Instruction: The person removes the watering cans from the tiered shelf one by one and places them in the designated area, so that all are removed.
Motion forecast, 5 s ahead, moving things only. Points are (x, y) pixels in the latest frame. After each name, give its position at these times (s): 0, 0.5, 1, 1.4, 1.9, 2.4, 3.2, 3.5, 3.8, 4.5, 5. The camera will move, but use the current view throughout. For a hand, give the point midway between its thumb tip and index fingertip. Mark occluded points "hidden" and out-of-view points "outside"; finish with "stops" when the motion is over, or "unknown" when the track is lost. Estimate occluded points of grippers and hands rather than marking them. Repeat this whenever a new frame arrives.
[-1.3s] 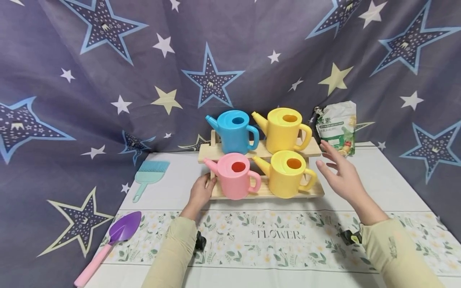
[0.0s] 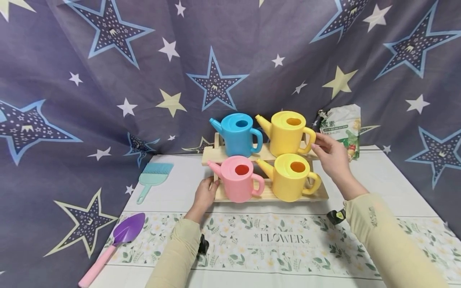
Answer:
yellow watering can: (287, 134) (287, 134) (290, 133) (299, 131) (313, 131) (328, 133) (351, 140) (358, 146) (360, 150) (353, 160) (346, 162)
right hand: (308, 138) (304, 141) (307, 140) (316, 139) (331, 140) (349, 144) (372, 152) (380, 157) (381, 160) (374, 170) (366, 170)

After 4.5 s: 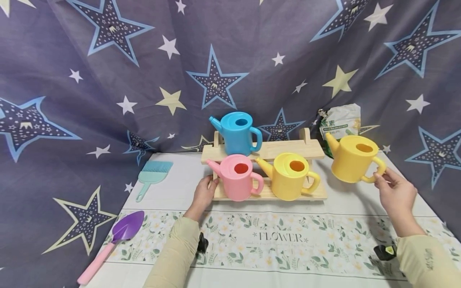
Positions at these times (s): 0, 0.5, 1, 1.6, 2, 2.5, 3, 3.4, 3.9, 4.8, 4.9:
yellow watering can: (353, 159) (346, 161) (340, 162) (336, 163) (335, 163) (331, 160) stops
right hand: (373, 169) (366, 170) (355, 170) (352, 170) (349, 172) (356, 167) (339, 154) (314, 151) (284, 147) (260, 139) (260, 139)

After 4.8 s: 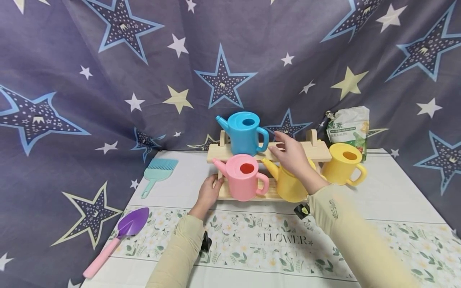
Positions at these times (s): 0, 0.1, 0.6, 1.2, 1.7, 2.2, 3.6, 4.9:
blue watering can: (243, 134) (243, 134) (243, 134) (244, 134) (245, 134) (252, 130) (289, 138) (351, 153)
right hand: (267, 140) (266, 140) (263, 141) (261, 142) (260, 142) (266, 137) (312, 148) (383, 167)

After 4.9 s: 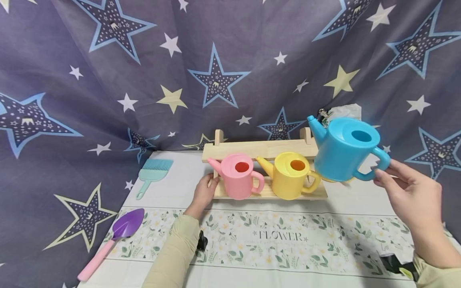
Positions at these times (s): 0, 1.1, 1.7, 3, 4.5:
blue watering can: (343, 150) (393, 164) (401, 170) (377, 167) (372, 166)
right hand: (374, 163) (426, 181) (432, 188) (401, 178) (390, 177)

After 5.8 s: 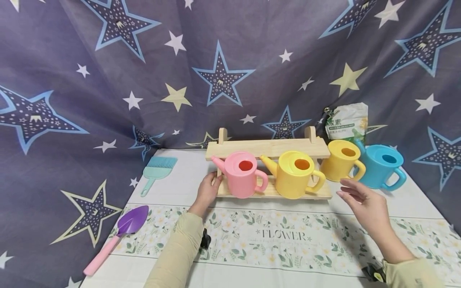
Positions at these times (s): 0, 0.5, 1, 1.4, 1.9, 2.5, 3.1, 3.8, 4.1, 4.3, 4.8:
yellow watering can: (293, 174) (293, 174) (293, 174) (293, 174) (293, 175) (298, 177) (310, 180) (331, 186) (341, 188) (351, 190) (369, 194)
right hand: (334, 185) (322, 180) (317, 175) (314, 177) (315, 179) (321, 182) (334, 185) (359, 193) (371, 198) (382, 202) (402, 209)

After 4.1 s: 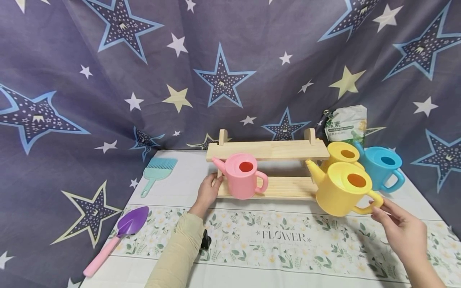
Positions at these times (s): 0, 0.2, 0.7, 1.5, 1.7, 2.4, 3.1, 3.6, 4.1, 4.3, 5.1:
yellow watering can: (341, 189) (351, 191) (369, 195) (358, 198) stops
right hand: (370, 199) (381, 203) (402, 210) (384, 211) (380, 213) (385, 208) (348, 197) (325, 193) (308, 189) (301, 187) (272, 183)

